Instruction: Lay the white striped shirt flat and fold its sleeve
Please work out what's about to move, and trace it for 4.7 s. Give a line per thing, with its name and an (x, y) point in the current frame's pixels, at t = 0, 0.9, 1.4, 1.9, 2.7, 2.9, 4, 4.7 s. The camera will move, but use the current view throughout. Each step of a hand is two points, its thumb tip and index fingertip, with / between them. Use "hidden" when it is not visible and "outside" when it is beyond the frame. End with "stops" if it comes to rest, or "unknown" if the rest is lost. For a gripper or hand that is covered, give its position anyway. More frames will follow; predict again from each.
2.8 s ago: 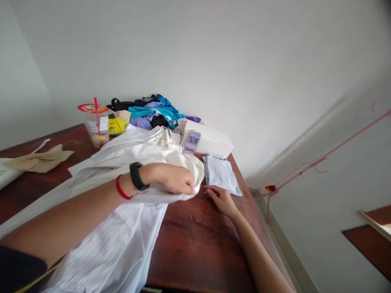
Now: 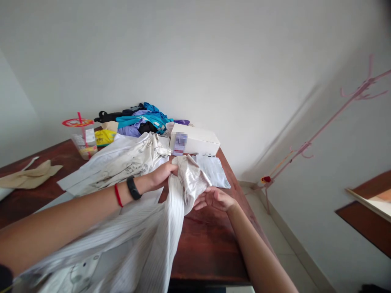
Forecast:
white striped shirt: hidden (161, 225) (164, 227) (164, 228) (163, 231) (164, 231) (164, 236) (165, 236)
right hand: (215, 193)/(195, 198) (195, 190)/(194, 172) (198, 185)/(197, 171) (197, 186)/(195, 174) (195, 192)/(191, 187) (192, 194)/(188, 189) (193, 186)/(189, 191) (192, 185)/(191, 195)

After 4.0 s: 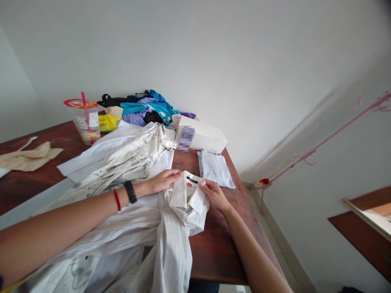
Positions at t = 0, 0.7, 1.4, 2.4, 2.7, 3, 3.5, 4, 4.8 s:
white striped shirt: (169, 232) (169, 232) (168, 234) (169, 235) (169, 235) (169, 235) (168, 235) (162, 227) (163, 226)
left hand: (184, 175)/(187, 179) (186, 176)/(185, 179) (185, 177)/(182, 182) (186, 176)/(185, 181) (186, 177)/(185, 181) (187, 176)/(186, 181) (186, 177)/(185, 180) (167, 152)/(168, 156) (170, 153)/(170, 157)
right hand: (200, 184)/(195, 188) (200, 183)/(197, 192) (199, 184)/(199, 191) (198, 184)/(200, 193) (201, 182)/(201, 194) (208, 176)/(203, 188) (211, 179)/(206, 184) (194, 201)/(188, 197) (200, 189)/(200, 192)

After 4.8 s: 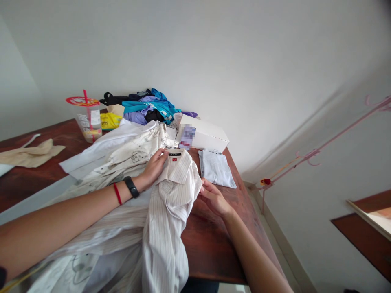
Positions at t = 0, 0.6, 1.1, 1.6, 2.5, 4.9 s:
white striped shirt: (162, 224) (163, 225) (185, 233) (190, 276) (186, 284) (163, 233)
left hand: (170, 152)/(171, 155) (173, 154)/(174, 157) (192, 164)/(200, 176) (193, 272)/(205, 218) (138, 199)/(146, 199) unknown
right hand: (201, 188)/(200, 191) (202, 190)/(201, 191) (226, 175)/(228, 176) (245, 169)/(242, 171) (293, 205)/(290, 206) (214, 185)/(221, 197)

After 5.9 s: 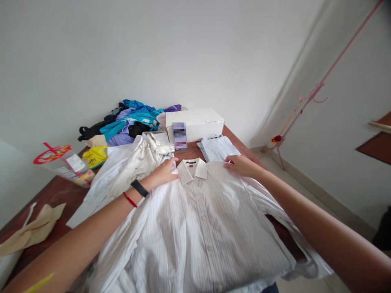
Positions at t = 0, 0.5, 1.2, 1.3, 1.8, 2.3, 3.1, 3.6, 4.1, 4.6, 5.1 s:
white striped shirt: (195, 228) (202, 229) (208, 245) (207, 246) (210, 243) (209, 235) (210, 236) (211, 234) (212, 232) (207, 245) (205, 262)
left hand: (181, 177)/(180, 161) (213, 175)/(208, 162) stops
right hand: (225, 165)/(225, 165) (231, 168)/(231, 168) (291, 203)/(282, 206) (294, 210)/(290, 219) (337, 204)/(338, 208) (337, 167)/(332, 165) (275, 225)/(273, 201) unknown

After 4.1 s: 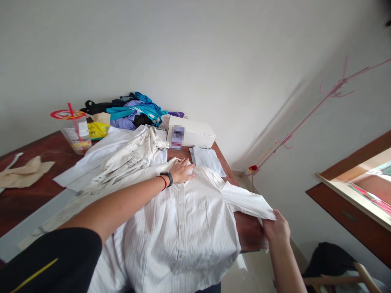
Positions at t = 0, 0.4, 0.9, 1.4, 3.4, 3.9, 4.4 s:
white striped shirt: (181, 224) (177, 227) (172, 236) (174, 238) (179, 229) stops
left hand: (195, 175)/(194, 165) (195, 168)/(194, 163) (193, 177)/(189, 185) (170, 199)/(184, 186) (155, 188)/(158, 180) (156, 181)/(154, 175) (154, 181)/(153, 175)
right hand: (272, 207)/(273, 205) (221, 202)/(219, 186) (204, 224)/(198, 217) (209, 220)/(207, 214) unknown

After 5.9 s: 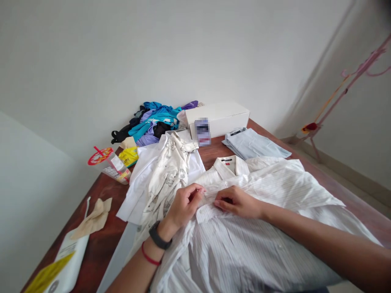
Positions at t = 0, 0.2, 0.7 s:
left hand: (203, 191)/(205, 195) (199, 187)/(201, 191) (191, 187)/(189, 198)

